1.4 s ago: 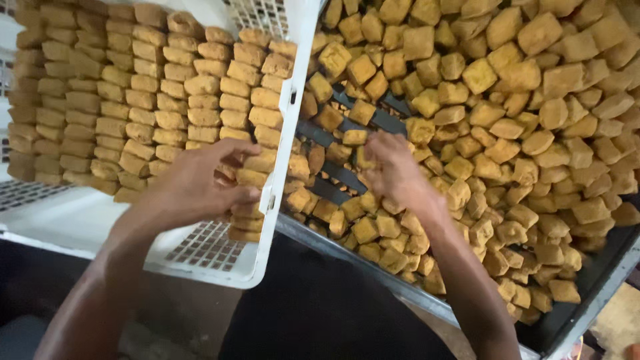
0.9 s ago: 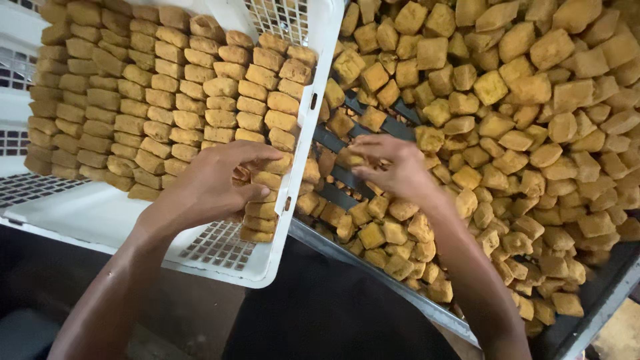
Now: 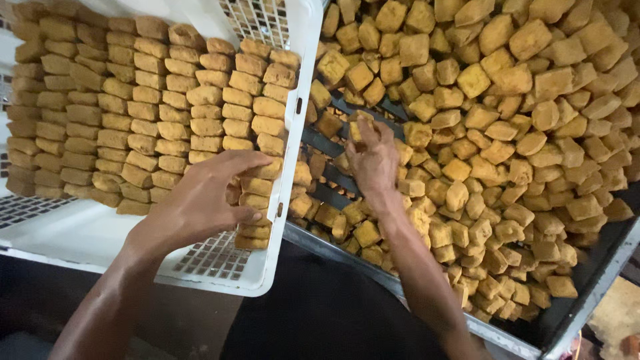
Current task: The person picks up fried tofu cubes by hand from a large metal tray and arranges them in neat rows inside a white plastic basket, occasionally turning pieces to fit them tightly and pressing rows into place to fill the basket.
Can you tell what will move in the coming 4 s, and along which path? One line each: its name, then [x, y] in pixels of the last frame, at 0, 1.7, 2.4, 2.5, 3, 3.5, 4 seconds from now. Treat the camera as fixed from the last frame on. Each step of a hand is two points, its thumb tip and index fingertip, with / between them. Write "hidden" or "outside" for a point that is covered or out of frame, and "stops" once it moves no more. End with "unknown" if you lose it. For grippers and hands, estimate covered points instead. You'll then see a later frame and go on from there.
row of fried tofu cubes: hidden hidden [358, 127] [348, 146] [321, 113] [330, 150] [347, 142]
left hand: [258, 216]/[267, 159] [267, 183]/[265, 145] [265, 200]/[266, 146] [264, 200]/[268, 148] [264, 189]/[266, 152] [264, 192]/[266, 145] [259, 195]/[262, 148]

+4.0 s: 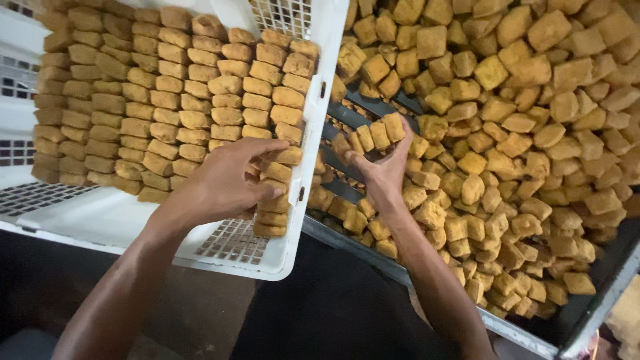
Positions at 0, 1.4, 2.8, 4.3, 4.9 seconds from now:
row of fried tofu cubes: [370, 137] [405, 118] [289, 70] [278, 72] [278, 72]
left hand: [285, 188]/[287, 140] [274, 158]/[276, 136] [295, 100]/[285, 67] [273, 215]/[277, 207] [280, 157]/[274, 152]
right hand: [347, 154]/[395, 114] [376, 152]/[429, 74] [298, 26]/[307, 22] [413, 155]/[411, 145] [410, 155]/[410, 143]

